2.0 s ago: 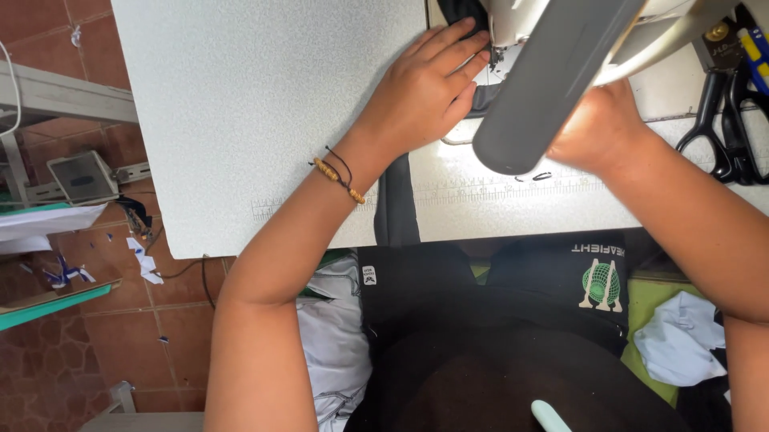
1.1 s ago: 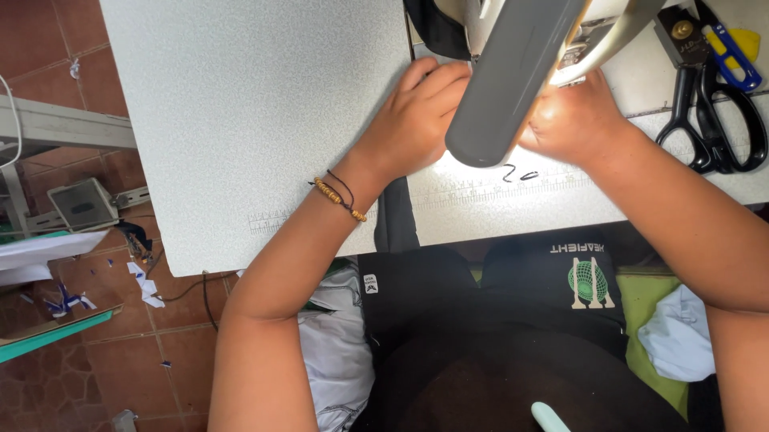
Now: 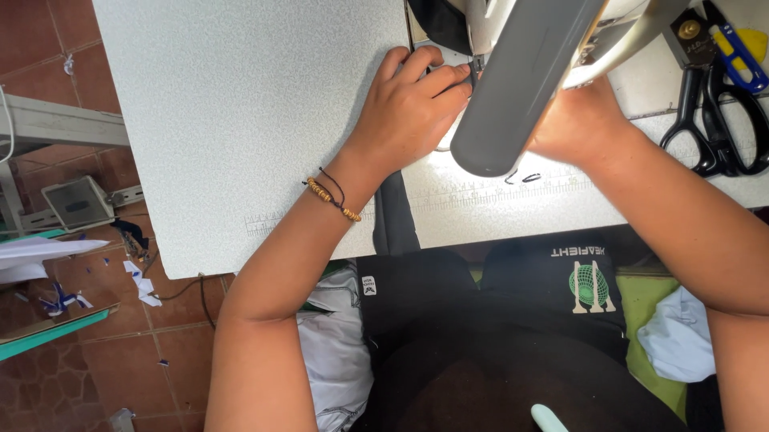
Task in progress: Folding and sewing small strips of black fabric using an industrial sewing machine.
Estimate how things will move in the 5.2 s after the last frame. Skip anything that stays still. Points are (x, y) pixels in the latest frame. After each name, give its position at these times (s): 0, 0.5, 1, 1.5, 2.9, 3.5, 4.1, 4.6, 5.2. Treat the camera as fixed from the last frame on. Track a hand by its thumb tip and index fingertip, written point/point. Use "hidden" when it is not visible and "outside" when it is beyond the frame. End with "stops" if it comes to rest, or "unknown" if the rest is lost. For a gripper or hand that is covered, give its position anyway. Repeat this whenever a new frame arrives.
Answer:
black fabric strip: (394, 206) (398, 208) (402, 211) (454, 87) (416, 130) (419, 125) (443, 163) (440, 171) (467, 197)
left hand: (460, 84)/(462, 92) (460, 83)/(465, 87) (451, 83)/(470, 73) (445, 132)/(440, 76) (437, 136)/(438, 117) (446, 139)/(414, 125) (473, 117)/(480, 111) (470, 114)/(451, 126) (491, 155)/(482, 155)
right hand: (552, 165)/(559, 162) (527, 120)/(534, 115) (516, 96)/(523, 89) (526, 103)/(525, 87) (479, 108)/(468, 109) (459, 120)/(455, 115) (482, 132)/(489, 133) (509, 118)/(523, 139) (540, 84)/(525, 86)

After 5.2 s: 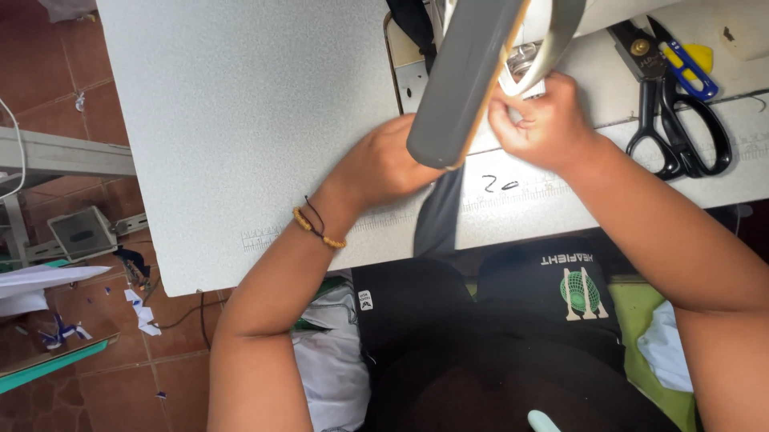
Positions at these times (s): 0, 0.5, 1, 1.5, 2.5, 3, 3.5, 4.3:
black fabric strip: (442, 198) (446, 114) (468, 175) (463, 167) (437, 79) (438, 92) (437, 95) (438, 72)
left hand: (459, 157)/(450, 156) (459, 171)/(454, 177) (469, 174)/(465, 178) (462, 190)/(479, 185) (448, 140)/(456, 130) (453, 144)/(461, 137) (462, 165)/(420, 179) (451, 142)/(447, 115)
right hand: (501, 94)/(489, 97) (482, 125)/(506, 117) (497, 231)/(500, 221) (474, 148)/(470, 147) (480, 165)/(502, 168) (484, 153)/(507, 158) (480, 154)/(503, 162) (477, 167)/(505, 174)

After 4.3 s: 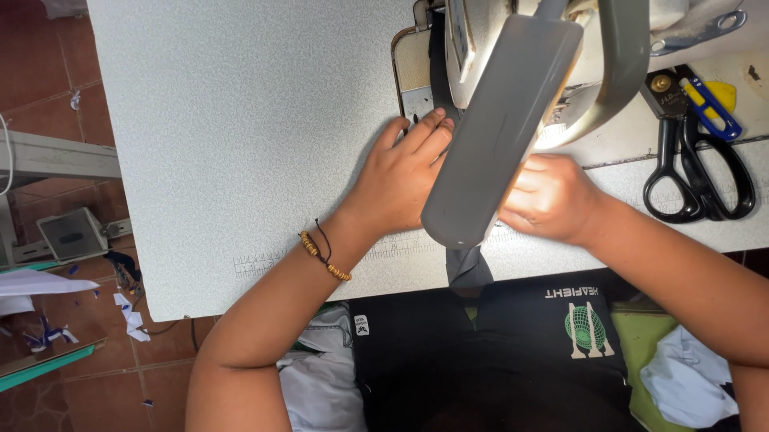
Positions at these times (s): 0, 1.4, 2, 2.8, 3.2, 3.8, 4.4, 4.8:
black fabric strip: (447, 102) (474, 254) (465, 257) (458, 250) (446, 121) (447, 132) (482, 239) (479, 257)
left hand: (459, 177)/(454, 147) (455, 187)/(450, 198) (464, 201)/(446, 214) (473, 192)/(460, 133) (474, 212)/(463, 171) (465, 186)/(452, 189) (453, 198)/(455, 233) (467, 201)/(462, 223)
right hand: (485, 203)/(514, 209) (495, 162)/(503, 175) (478, 163)/(483, 170) (478, 190)/(494, 200) (485, 212)/(510, 209) (527, 151)/(531, 163) (536, 339)/(551, 329) (522, 358)/(501, 367)

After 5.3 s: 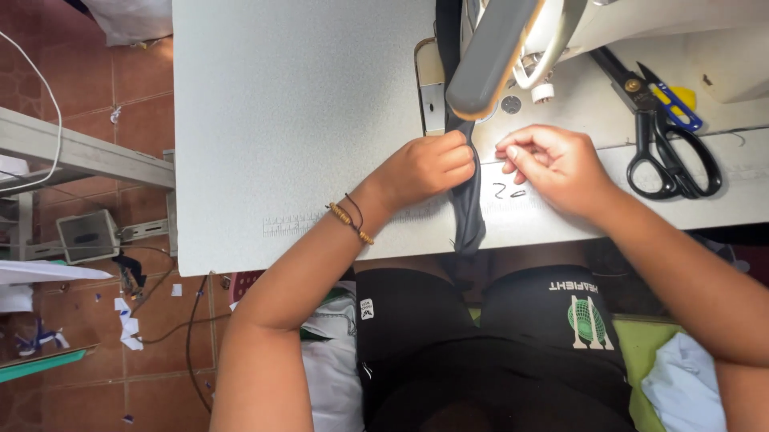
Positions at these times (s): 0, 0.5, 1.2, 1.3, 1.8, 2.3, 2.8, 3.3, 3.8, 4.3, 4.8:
black fabric strip: (467, 192) (455, 112) (459, 111) (457, 111) (459, 115) (455, 119) (455, 115) (454, 111) (453, 108) (453, 111) (448, 87)
left hand: (478, 159)/(467, 166) (475, 138)/(464, 153) (474, 161)/(473, 127) (468, 155)/(469, 130) (462, 140)/(466, 154) (461, 145)/(469, 154) (451, 143)/(453, 157) (446, 121)/(456, 136) (454, 105)/(463, 116) (449, 125)/(458, 133) (460, 122)/(476, 110)
right hand: (509, 151)/(499, 148) (489, 141)/(486, 135) (494, 164)/(492, 158) (492, 162)/(490, 156) (476, 146)/(473, 140) (490, 146)/(488, 140) (487, 145)/(487, 139) (485, 141)/(485, 135) (490, 150)/(491, 143) (497, 149)/(499, 143) (488, 149)/(492, 142)

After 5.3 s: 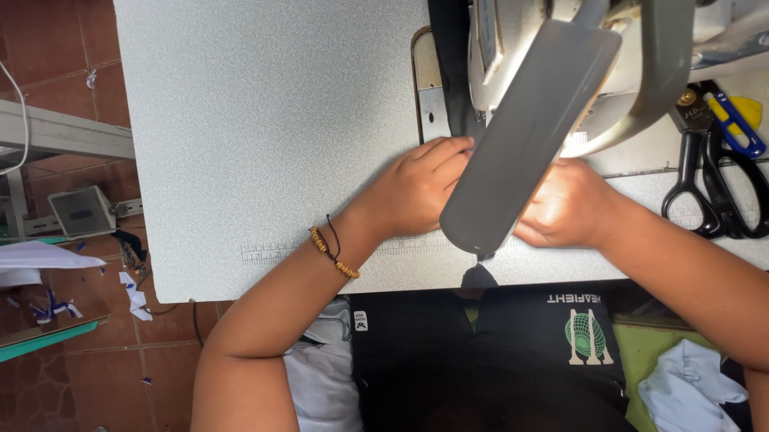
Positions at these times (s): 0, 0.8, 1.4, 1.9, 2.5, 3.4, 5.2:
black fabric strip: (464, 122) (476, 227) (497, 173) (508, 185) (503, 177) (463, 102) (472, 138)
left hand: (471, 181)/(475, 169) (501, 201)/(497, 184) (495, 160)/(500, 181) (505, 185)/(479, 186) (512, 221)/(487, 170) (470, 173)/(475, 160) (462, 167)/(464, 174)
right hand: (509, 175)/(514, 167) (512, 153)/(519, 145) (504, 150)/(496, 141) (507, 169)/(504, 169) (515, 185)/(511, 185) (517, 208)/(539, 209) unknown

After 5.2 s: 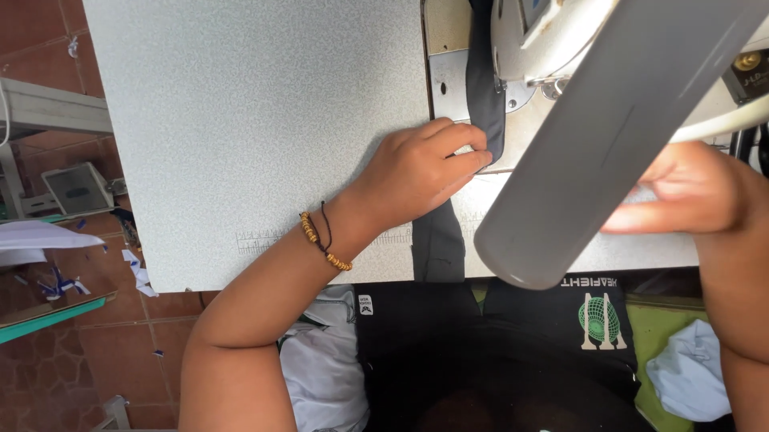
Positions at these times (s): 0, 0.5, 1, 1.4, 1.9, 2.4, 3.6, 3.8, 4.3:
black fabric strip: (487, 120) (484, 112) (487, 123) (491, 114) (494, 117) (486, 95) (497, 114) (501, 111) (502, 104)
left hand: (475, 153)/(477, 161) (497, 203)/(476, 173) (483, 194)/(487, 174) (494, 179)/(490, 146) (486, 137)/(483, 138) (486, 117)/(489, 129) (479, 150)/(498, 120) (486, 152)/(502, 115) (499, 156)/(513, 110)

